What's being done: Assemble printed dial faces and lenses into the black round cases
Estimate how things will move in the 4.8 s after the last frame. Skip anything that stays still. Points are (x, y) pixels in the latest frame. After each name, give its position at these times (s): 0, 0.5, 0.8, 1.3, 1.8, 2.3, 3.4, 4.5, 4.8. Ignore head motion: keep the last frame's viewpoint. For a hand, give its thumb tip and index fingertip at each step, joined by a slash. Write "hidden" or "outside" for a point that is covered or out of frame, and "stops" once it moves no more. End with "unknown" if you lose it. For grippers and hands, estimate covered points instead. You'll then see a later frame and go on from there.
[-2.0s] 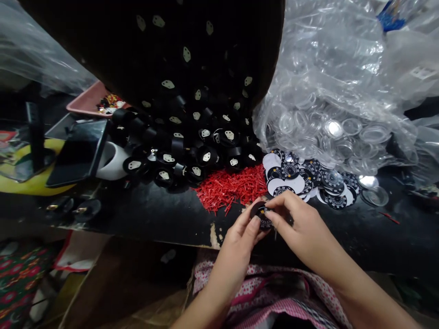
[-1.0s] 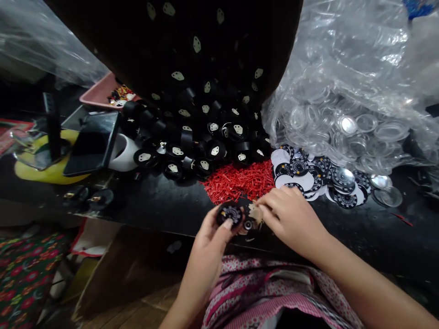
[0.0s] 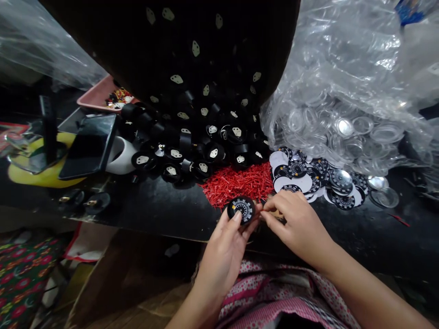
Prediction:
black round case: (241, 211) (251, 208) (252, 211) (253, 210) (255, 210) (264, 208) (264, 225) hidden hidden
black round case: hidden hidden hidden hidden hidden hidden hidden (204, 209) (249, 218)
printed dial face: (241, 210) (255, 208) (256, 212) (255, 210) (256, 210) (265, 207) hidden hidden hidden
left hand: (240, 208)/(248, 202) (256, 211)/(255, 200) (258, 217)/(255, 205) (256, 215)/(255, 202) (252, 211)/(255, 200) (256, 206)/(256, 196) (270, 236)/(266, 210) (205, 201)/(200, 198) (238, 210)/(248, 205)
right hand: (264, 210)/(267, 216) (262, 213)/(263, 221) (264, 216)/(267, 227) (267, 216)/(266, 223) (264, 208)/(263, 215) (325, 149)/(320, 142) (267, 200)/(268, 219) (293, 197)/(290, 185) (300, 185)/(298, 190)

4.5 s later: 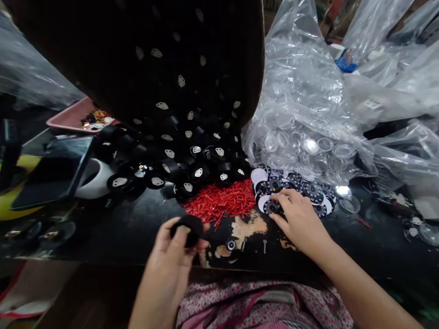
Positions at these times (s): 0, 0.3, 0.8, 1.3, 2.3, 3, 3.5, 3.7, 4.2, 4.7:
black round case: (187, 230) (233, 235) (235, 227) (249, 232) (208, 233) (235, 225) (237, 228) (236, 231) (237, 233) (239, 229)
printed dial face: (272, 207) (278, 204) (261, 223) (255, 232) (209, 232) (237, 224) (242, 229) (242, 234) (241, 230) (241, 227)
left hand: (188, 222)/(183, 219) (221, 228)/(232, 222) (228, 223)/(234, 212) (248, 236)/(249, 218) (210, 230)/(211, 221) (234, 227)/(231, 213) (241, 234)/(238, 222) (242, 237)/(238, 226) (240, 237)/(238, 224) (236, 229)/(239, 218)
right hand: (275, 210)/(271, 199) (279, 199)/(278, 203) (263, 218)/(255, 208) (256, 223)/(258, 223) (242, 215)/(246, 219) (245, 230)/(247, 238) (248, 232)/(251, 243) (248, 234)/(253, 247) (248, 236)/(256, 250) (247, 227)/(246, 235)

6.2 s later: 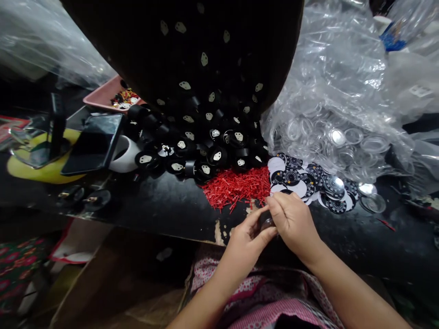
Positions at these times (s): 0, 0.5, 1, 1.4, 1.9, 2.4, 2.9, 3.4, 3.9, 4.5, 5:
black round case: (190, 169) (190, 169) (190, 169) (172, 163) (237, 219) (247, 215) (256, 209) (251, 206) (265, 216) (260, 223) (246, 226)
printed dial face: hidden hidden hidden hidden hidden (281, 211) (300, 189) (275, 209) (269, 217) (262, 224) (248, 226)
left hand: (278, 228)/(274, 205) (284, 226)/(282, 206) (179, 206)/(177, 192) (170, 167)/(169, 165) (234, 218)/(229, 211) (232, 207)/(247, 203) (239, 201)/(256, 199) (242, 204)/(248, 194) (261, 215)/(264, 202) (266, 227)/(264, 213) unknown
right hand: (269, 196)/(276, 217) (265, 201)/(277, 220) (242, 222)/(248, 235) (249, 226)/(252, 238) (274, 210)/(271, 197) (284, 202)/(275, 194) (304, 188)/(292, 178) (278, 203)/(269, 197) (274, 208)/(271, 211) (275, 223)/(268, 215) (225, 295)/(227, 315)

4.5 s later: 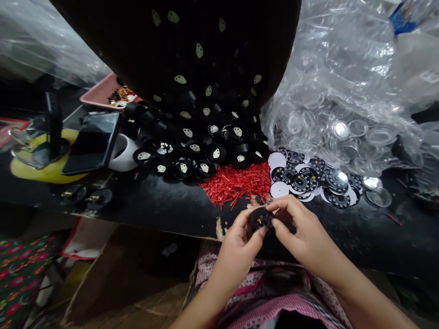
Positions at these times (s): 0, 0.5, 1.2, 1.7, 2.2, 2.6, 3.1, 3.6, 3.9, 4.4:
black round case: (260, 220) (246, 223) (227, 226) (226, 214) (227, 200) (217, 212) (232, 209) (245, 206) (246, 209) (249, 212)
printed dial face: (263, 221) (249, 223) (229, 226) (227, 215) (227, 199) (218, 212) (233, 209) (249, 207) (251, 210) (251, 212)
right hand: (276, 220)/(268, 212) (224, 293)/(228, 312) (265, 203)/(265, 208) (268, 208)/(270, 213) (382, 222)/(384, 224) (254, 203)/(256, 205) (251, 210)/(255, 212) (254, 212)/(255, 218) (258, 213)/(260, 224) (259, 217)/(262, 225)

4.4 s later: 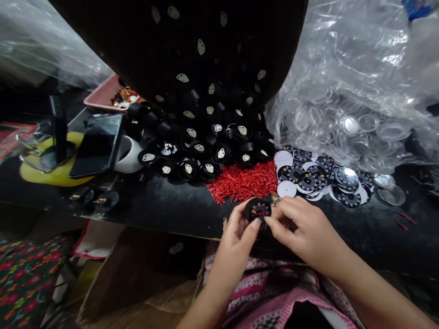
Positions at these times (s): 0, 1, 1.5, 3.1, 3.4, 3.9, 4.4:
black round case: (258, 211) (267, 206) (267, 200) hidden hidden hidden hidden
black round case: (188, 170) (188, 170) (188, 170) (180, 171) (209, 205) (254, 212) (255, 205)
printed dial face: (259, 211) (269, 207) (267, 200) hidden hidden hidden hidden
printed dial face: (287, 189) (287, 189) (287, 189) (287, 189) (287, 192) (299, 185) (275, 206)
red pointer needle: (261, 213) (269, 207) hidden hidden hidden hidden hidden
clear round lens: hidden (317, 139) (268, 199) hidden hidden hidden hidden
left hand: (261, 217)/(260, 202) (262, 207)/(262, 196) (254, 196)/(268, 195) (192, 172)/(174, 158) (203, 202)/(204, 192) (241, 202)/(254, 200) (245, 197)/(258, 192)
right hand: (269, 216)/(272, 225) (311, 141)/(308, 135) (278, 210)/(268, 201) unknown

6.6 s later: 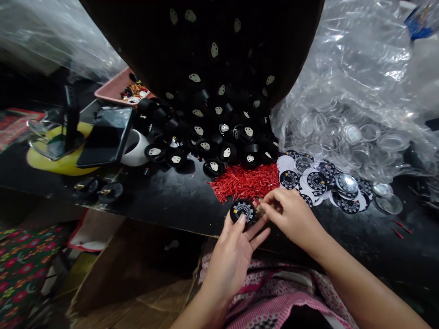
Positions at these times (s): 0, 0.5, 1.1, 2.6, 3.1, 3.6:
black round case: (243, 214) (245, 215) (259, 205) (266, 207) (266, 207) (273, 217)
printed dial face: (244, 213) (246, 214) (262, 205) hidden (267, 207) hidden
red pointer needle: (259, 204) (261, 208) (263, 213) hidden (266, 208) hidden
clear round lens: hidden hidden hidden hidden (312, 158) (275, 216)
left hand: (244, 212)/(245, 205) (245, 212)/(247, 203) (264, 210)/(262, 197) (266, 211)/(264, 197) (257, 202)/(262, 196) (279, 222)/(275, 200)
right hand: (262, 204)/(265, 208) (264, 209)/(267, 212) (269, 211)/(270, 219) (275, 208)/(276, 215) (318, 166)/(311, 156) (277, 200)/(276, 209)

